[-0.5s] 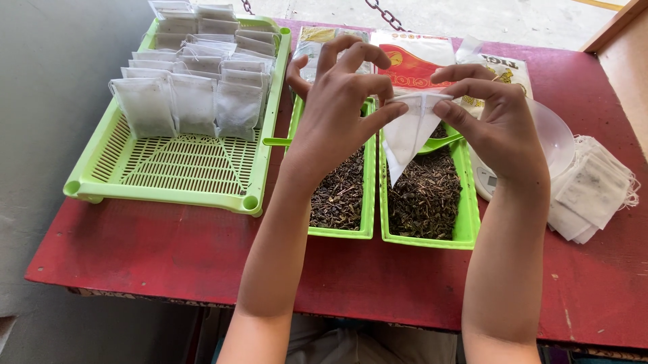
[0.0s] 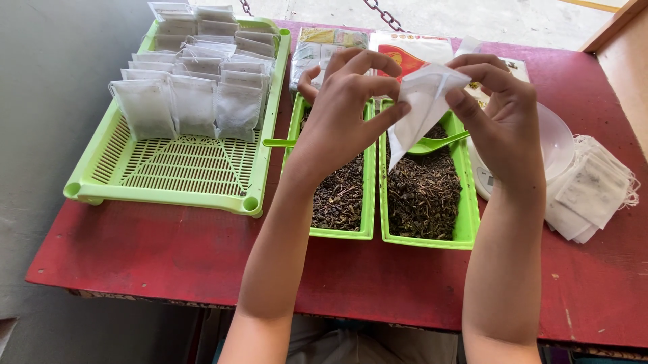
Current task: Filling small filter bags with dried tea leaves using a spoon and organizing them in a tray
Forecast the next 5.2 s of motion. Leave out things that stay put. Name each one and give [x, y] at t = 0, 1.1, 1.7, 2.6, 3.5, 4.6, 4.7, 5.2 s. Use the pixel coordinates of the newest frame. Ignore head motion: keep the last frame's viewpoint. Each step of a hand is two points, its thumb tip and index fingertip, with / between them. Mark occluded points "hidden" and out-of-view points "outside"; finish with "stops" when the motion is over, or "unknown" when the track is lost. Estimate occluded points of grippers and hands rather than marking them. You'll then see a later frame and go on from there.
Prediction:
white filter bag: [420, 106] [434, 107] [393, 108] [389, 113] [389, 115] [398, 142] [404, 139] [399, 111]
green plastic spoon: [438, 144] [438, 144] [438, 144] [437, 134] [439, 145] [476, 113] [475, 108] [501, 67]
left hand: [412, 110]/[400, 111] [415, 148]/[400, 130] [380, 131]/[379, 101] [372, 139]/[376, 102] [371, 140]/[375, 105] [391, 171]/[374, 152] [397, 175]/[377, 153] [401, 148]/[391, 117]
right hand: [446, 90]/[446, 76] [464, 97]/[463, 79] [451, 119]/[456, 77] [466, 129]/[469, 126] [448, 128]/[451, 130] [523, 86]/[520, 87] [522, 78]/[520, 77] [581, 70]/[564, 67]

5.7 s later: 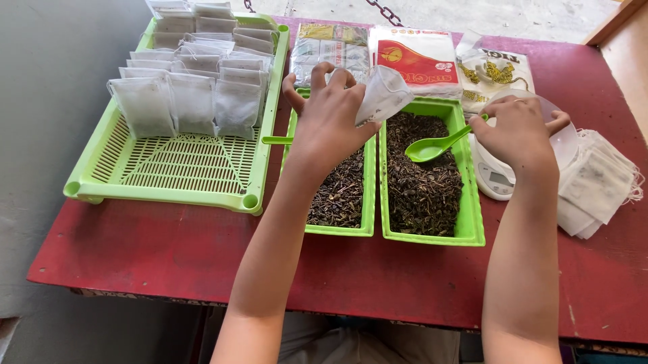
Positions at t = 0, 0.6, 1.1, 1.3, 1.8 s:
white filter bag: [382, 96] [425, 95] [437, 82] [447, 72] [458, 60]
left hand: [378, 127]/[363, 109] [433, 138]/[404, 105] [428, 109]/[408, 111] [426, 131]/[395, 120] [417, 115]/[412, 112]
right hand: [470, 113]/[476, 123] [421, 114]/[429, 92] [423, 117]/[424, 107] [437, 105]/[439, 95] [432, 116]/[438, 103]

